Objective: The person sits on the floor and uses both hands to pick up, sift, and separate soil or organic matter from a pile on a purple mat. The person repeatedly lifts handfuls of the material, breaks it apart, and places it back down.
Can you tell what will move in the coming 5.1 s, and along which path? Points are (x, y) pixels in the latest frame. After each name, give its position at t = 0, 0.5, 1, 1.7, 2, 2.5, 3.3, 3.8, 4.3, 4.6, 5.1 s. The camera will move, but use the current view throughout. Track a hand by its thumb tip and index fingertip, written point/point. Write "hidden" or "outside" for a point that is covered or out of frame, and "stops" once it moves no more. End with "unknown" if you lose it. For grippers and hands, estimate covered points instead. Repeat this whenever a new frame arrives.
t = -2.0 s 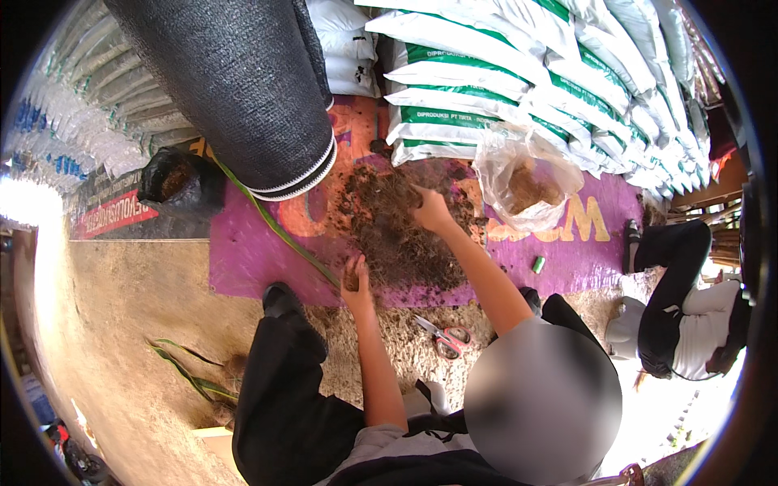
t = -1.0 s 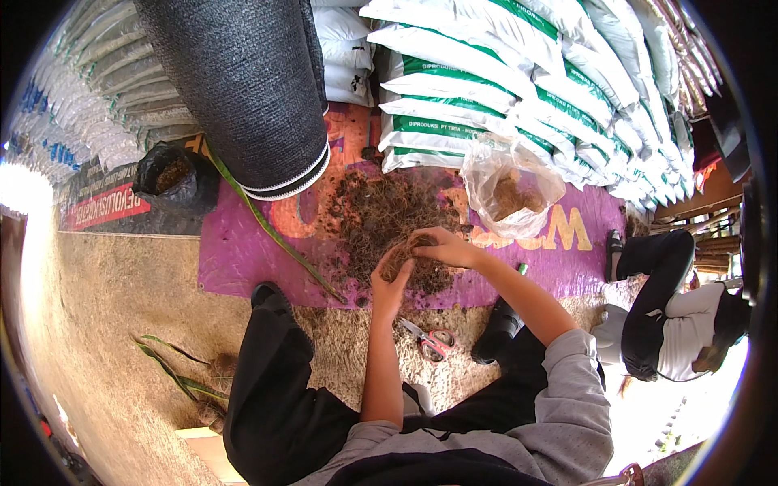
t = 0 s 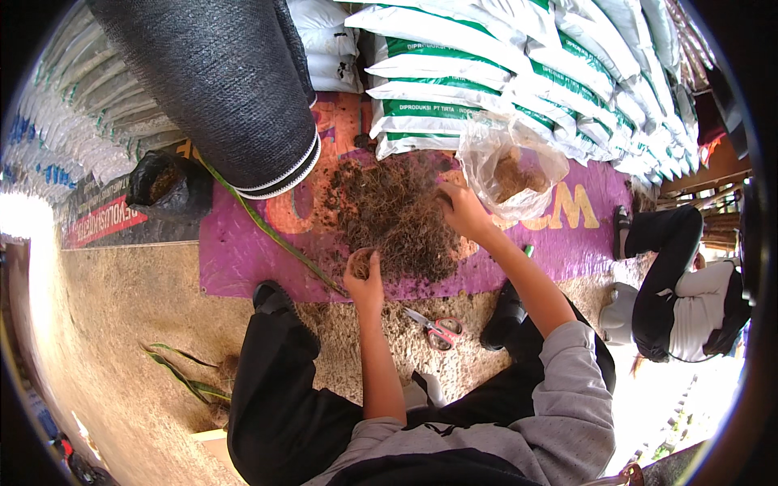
clump of brown coconut fiber: (361, 262) (342, 267) (330, 279) (348, 257) (393, 206) (409, 230) (414, 245) (401, 237) (383, 231) (381, 236) (292, 231)
thin green thread: hidden hidden hidden hidden hidden hidden hidden hidden (406, 233) (406, 235) (412, 212)
left hand: (374, 252)/(371, 249) (349, 259)/(334, 252) (334, 265)/(338, 263) (353, 240)/(352, 235) (414, 205)/(387, 173) (419, 205)/(410, 197) (397, 190)/(399, 159) (377, 192)/(368, 155) (347, 194)/(336, 156) (352, 197)/(338, 158) (265, 205)/(248, 170)
right hand: (444, 199)/(438, 190) (443, 183)/(438, 172) (383, 218)/(374, 208) (429, 185)/(409, 163) (441, 172)/(425, 140) (515, 109)/(524, 86) (435, 195)/(426, 165) (437, 234)/(416, 224) (445, 199)/(427, 192) (426, 231)/(414, 219) (504, 202)/(505, 198)

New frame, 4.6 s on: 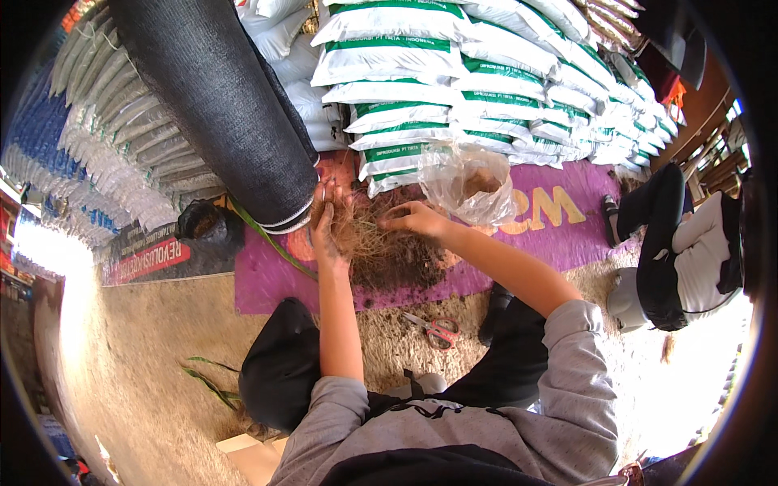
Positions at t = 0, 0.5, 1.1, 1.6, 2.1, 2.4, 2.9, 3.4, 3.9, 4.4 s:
clump of brown coconut fiber: (353, 231) (298, 233) (231, 239) (297, 217) (297, 226) (294, 231) (286, 233) (256, 244) (306, 250) (353, 254)
thin green thread: (370, 228) (378, 218) (433, 245) (395, 249) (345, 246) (359, 233) (370, 214) hidden hidden hidden
left hand: (327, 204)/(320, 184) (280, 215)/(269, 198) (211, 243)/(201, 239) (279, 202)/(270, 187) (278, 205)/(265, 190) (269, 210)/(256, 195) (267, 217)/(253, 201) (237, 232)/(223, 218) (278, 226)/(265, 207) (330, 223)/(324, 203)
right hand: (382, 224)/(380, 223) (458, 205)/(462, 203) (606, 223)/(610, 222) (509, 193)/(507, 186) (368, 246)/(361, 258) (391, 234)/(392, 237) (427, 205)/(431, 204) (443, 250)/(445, 246) (392, 340)/(395, 331) (413, 319)/(418, 308)

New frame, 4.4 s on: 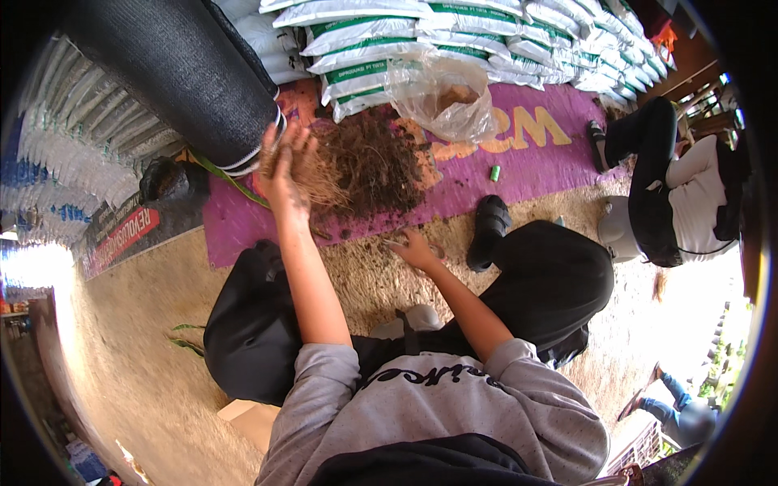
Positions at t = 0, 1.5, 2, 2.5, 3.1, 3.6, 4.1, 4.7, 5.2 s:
clear plastic bag: (444, 97) (435, 80) (443, 75) (426, 87) stops
clump of brown coconut fiber: (311, 176) (441, 97) (444, 85) (378, 148) (311, 214) (314, 215) (311, 215) (329, 206) (339, 155)
left hand: (281, 146)/(272, 126) (423, 110)/(413, 98) (410, 91)/(406, 74) (332, 187)/(331, 190) (315, 206)/(312, 204) (318, 206)/(313, 204) (318, 207)/(309, 205) (334, 199)/(328, 195) (346, 155)/(338, 151)
right hand: (392, 246)/(395, 234) (440, 95)/(446, 73) (439, 98)/(440, 90) (387, 150)/(381, 145) (392, 245)/(392, 245) (466, 195)/(474, 194) (464, 174)/(466, 170) (366, 170)/(361, 167) (346, 148)/(344, 141)

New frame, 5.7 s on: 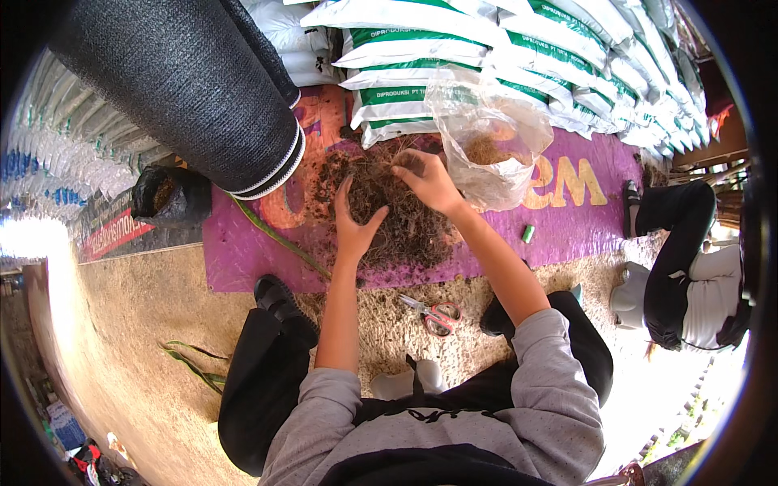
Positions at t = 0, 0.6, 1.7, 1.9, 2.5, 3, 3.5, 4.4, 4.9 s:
clump of brown coconut fiber: (371, 192) (336, 210) (362, 225) (330, 233) (320, 236) (316, 238) (357, 211) (369, 211) (370, 210)
left hand: (378, 203)/(356, 180) (351, 201)/(333, 195) (370, 218)/(370, 215) (339, 227)/(324, 220) (328, 232)/(313, 227) (322, 232)/(312, 226) (366, 216)/(355, 203) (374, 204)/(371, 199) (369, 199)/(367, 199)
right hand: (396, 170)/(396, 165) (447, 132)/(444, 136) (395, 190)/(393, 187) (411, 166)/(411, 161) (391, 173)/(386, 162) (356, 213)/(350, 203) (363, 204)/(360, 201) (401, 186)/(397, 182) (399, 193)/(396, 191)

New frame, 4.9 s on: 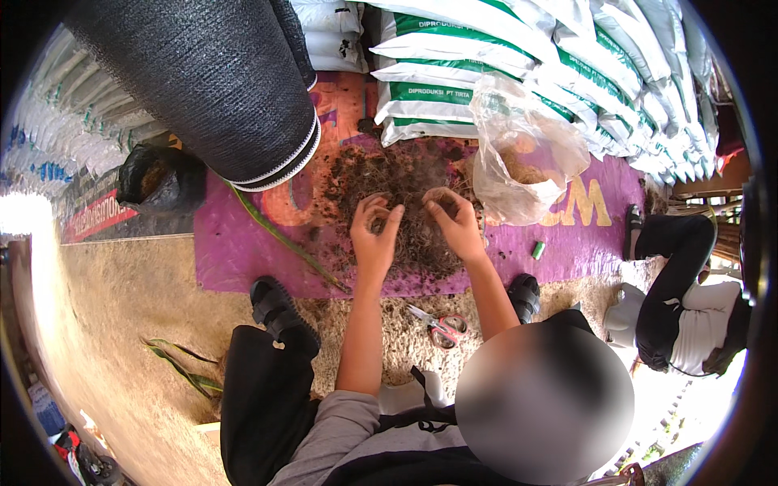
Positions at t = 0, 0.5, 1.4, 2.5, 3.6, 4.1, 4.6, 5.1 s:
clump of brown coconut fiber: (395, 219) (402, 221) (407, 233) (317, 238) (433, 175) (376, 193) (357, 208) (396, 223)
left hand: (396, 207)/(390, 206) (408, 215)/(403, 218) (418, 230)/(414, 231) (323, 231)/(309, 222) (465, 198)/(447, 166) (401, 195)/(384, 169) (378, 213)/(350, 195) (345, 235)/(321, 229)
right hand: (429, 203)/(425, 201) (416, 217)/(413, 214) (434, 212)/(430, 209) (380, 161)/(374, 151) (469, 159)/(469, 130) (616, 107)/(621, 99) (583, 94)/(588, 89) (519, 125)/(518, 113)

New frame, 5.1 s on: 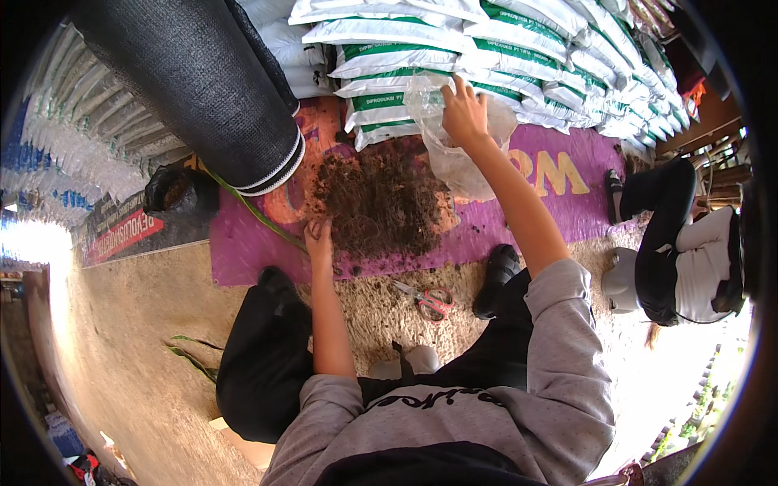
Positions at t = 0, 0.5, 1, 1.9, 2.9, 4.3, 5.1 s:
clump of brown coconut fiber: (379, 204) (379, 204) (379, 204) (369, 219) (395, 186) (367, 224) (389, 242)
left hand: (328, 219)/(311, 220) (320, 231)/(310, 233) (311, 234)/(305, 236) (322, 222)/(316, 220) (338, 193)/(368, 173) (351, 220)/(373, 205) (373, 221)/(387, 211)
right hand: (448, 107)/(446, 99) (369, 184)/(366, 164) (349, 215)/(353, 184) (375, 189)/(377, 179) (406, 167)/(392, 147) (379, 253)/(374, 229) (394, 233)/(397, 220)

